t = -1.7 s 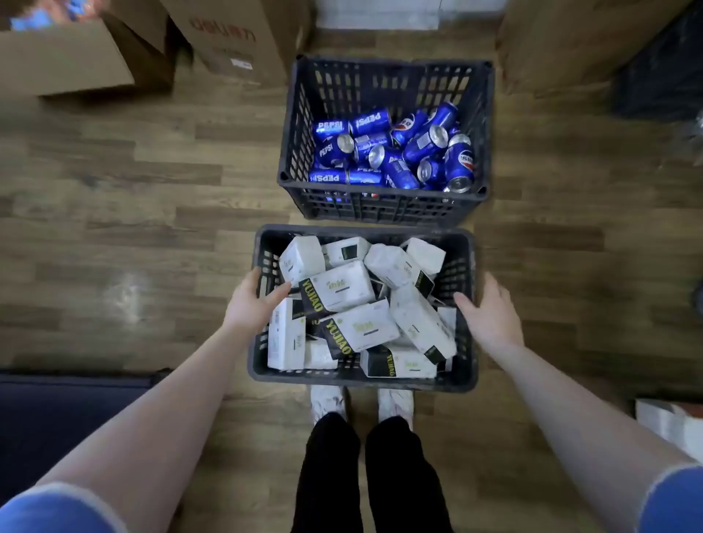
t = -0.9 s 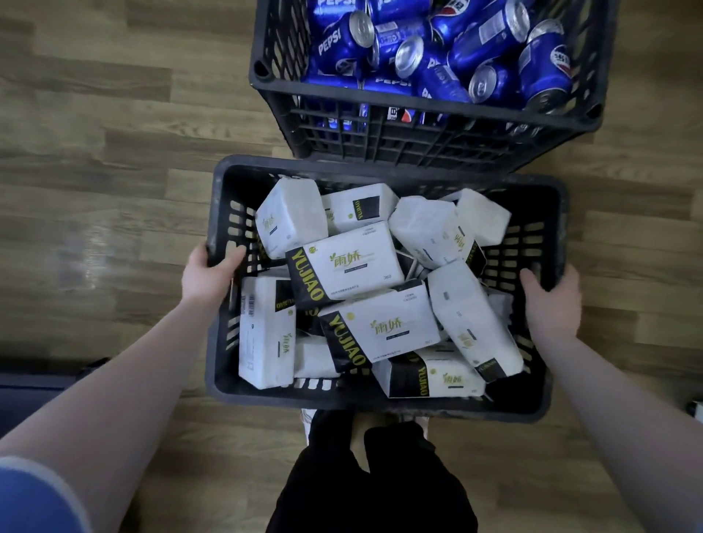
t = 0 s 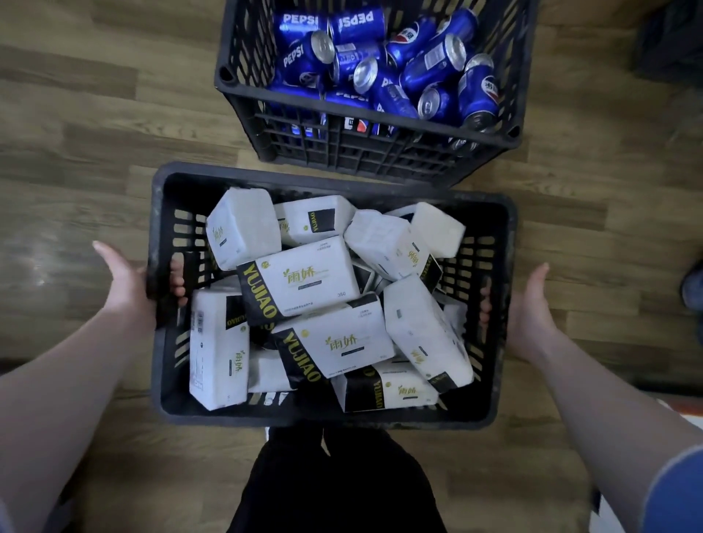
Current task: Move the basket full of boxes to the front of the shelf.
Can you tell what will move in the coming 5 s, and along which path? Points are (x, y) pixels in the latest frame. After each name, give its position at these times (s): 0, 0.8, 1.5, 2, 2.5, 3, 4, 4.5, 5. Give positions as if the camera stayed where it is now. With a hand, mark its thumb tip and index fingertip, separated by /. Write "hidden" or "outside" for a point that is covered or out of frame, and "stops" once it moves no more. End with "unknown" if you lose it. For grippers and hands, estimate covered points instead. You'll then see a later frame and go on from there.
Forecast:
black plastic basket: (332, 299) outside outside hidden hidden hidden hidden hidden hidden
white and black tissue box: (392, 248) (362, 359) outside hidden hidden hidden hidden hidden hidden
white and black tissue box: (334, 342) outside outside hidden hidden hidden hidden hidden hidden
white and black tissue box: (298, 280) outside outside hidden hidden hidden hidden hidden hidden
left hand: (97, 239)/(181, 264) outside outside unknown
right hand: (541, 261)/(477, 296) (687, 250)/(544, 338) outside unknown

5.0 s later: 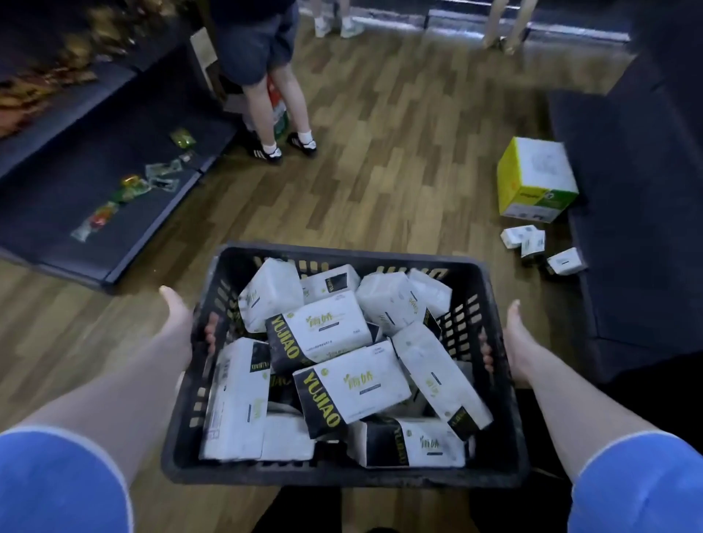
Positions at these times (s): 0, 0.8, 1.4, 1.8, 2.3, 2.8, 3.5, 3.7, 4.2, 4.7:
black plastic basket: (348, 363) (465, 144) (504, 75) (519, 26) (574, 27) (610, 46) (599, 92) (594, 96) (588, 94) (584, 100)
white and black tissue box: (395, 303) (497, 141) (534, 88) (554, 57) (600, 64) (626, 88) (607, 131) (601, 134) (596, 132) (594, 138)
white and black tissue box: (353, 387) (453, 184) (489, 114) (503, 66) (552, 65) (578, 79) (566, 115) (561, 118) (556, 116) (554, 123)
white and black tissue box: (319, 331) (447, 130) (490, 69) (516, 27) (573, 29) (609, 48) (601, 92) (595, 96) (590, 94) (586, 101)
left hand: (171, 282)/(212, 316) (361, 87)/(377, 114) (432, 29)/(439, 60) outside/(482, 15) outside/(543, 18) (595, 20)/(585, 39) (603, 71)/(588, 83) (595, 78)/(583, 88) (589, 76)/(576, 86) (585, 80)/(576, 91)
right hand: (514, 293)/(483, 338) (588, 142)/(558, 170) (611, 98)/(579, 118) (618, 77)/(579, 89) (655, 85)/(617, 92) (666, 105)/(632, 107) (626, 144)/(600, 141) (622, 148)/(601, 143) (616, 146)/(596, 141) (612, 149)/(589, 153)

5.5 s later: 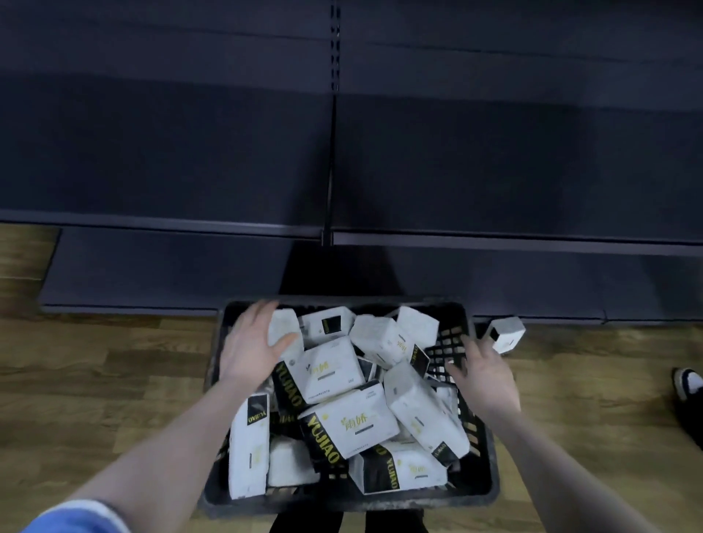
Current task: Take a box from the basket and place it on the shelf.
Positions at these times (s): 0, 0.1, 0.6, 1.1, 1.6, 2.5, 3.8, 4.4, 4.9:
white and black tissue box: (386, 343) (386, 343) (401, 344) (399, 347) (392, 336) (374, 211) hidden outside outside
left hand: (294, 328)/(274, 296) (327, 336)/(320, 293) (383, 340)/(412, 315) (389, 340)/(409, 315) (382, 346)/(384, 305) (334, 255)/(329, 155) unknown
right hand: (447, 356)/(466, 330) (445, 358)/(463, 327) (457, 359)/(458, 325) (451, 372)/(458, 336) (455, 379)/(464, 327) (590, 152)/(550, 73) unknown

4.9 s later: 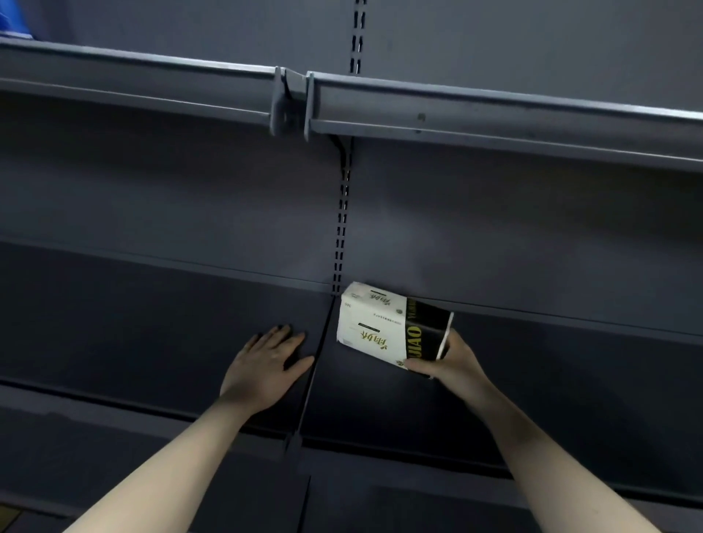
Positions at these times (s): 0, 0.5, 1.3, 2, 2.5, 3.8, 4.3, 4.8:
white and black tissue box: (393, 329) (436, 299) (394, 311) (371, 289) stops
left hand: (311, 352)/(303, 322) (315, 354)/(303, 323) (308, 356)/(303, 323) (312, 352)/(304, 324) (301, 354)/(295, 336) outside outside outside
right hand: (403, 365)/(419, 332) (413, 287)/(429, 239) (415, 340)/(404, 289) (390, 328)/(397, 287) (390, 353)/(423, 321) outside outside outside

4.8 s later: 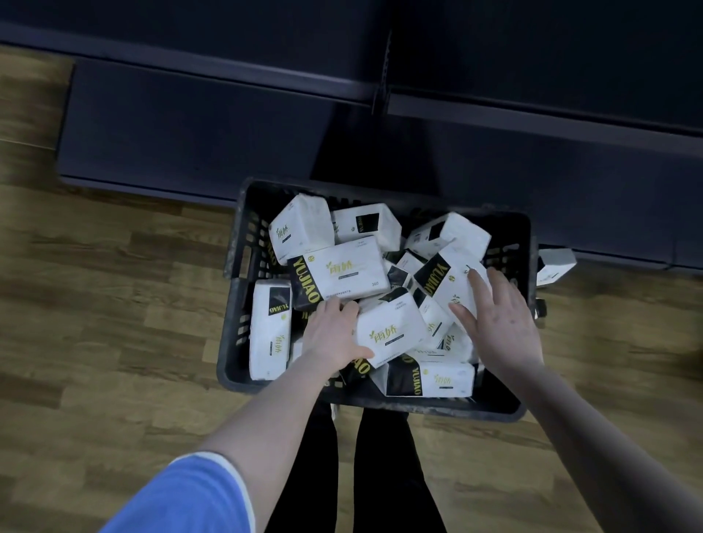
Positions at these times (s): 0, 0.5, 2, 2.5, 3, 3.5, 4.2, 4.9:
left hand: (372, 349)/(355, 304) (376, 352)/(360, 302) (354, 43)/outside unknown
right hand: (455, 299)/(482, 281) (454, 302)/(480, 281) (639, 161)/outside unknown

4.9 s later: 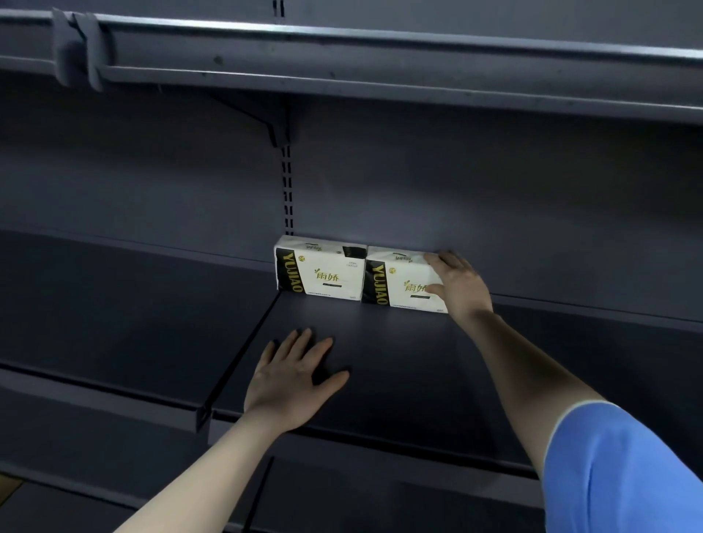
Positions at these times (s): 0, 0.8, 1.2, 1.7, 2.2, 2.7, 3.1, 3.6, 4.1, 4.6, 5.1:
white and black tissue box: outside outside outside outside outside outside outside outside outside outside (546, 431)
left hand: (354, 373)/(333, 328) (301, 451)/(289, 392) outside/(204, 520) outside outside outside outside outside outside outside (567, 481)/(562, 388)
right hand: (430, 288)/(429, 255) (406, 432)/(427, 387) outside outside outside outside outside outside outside outside outside/(697, 406)

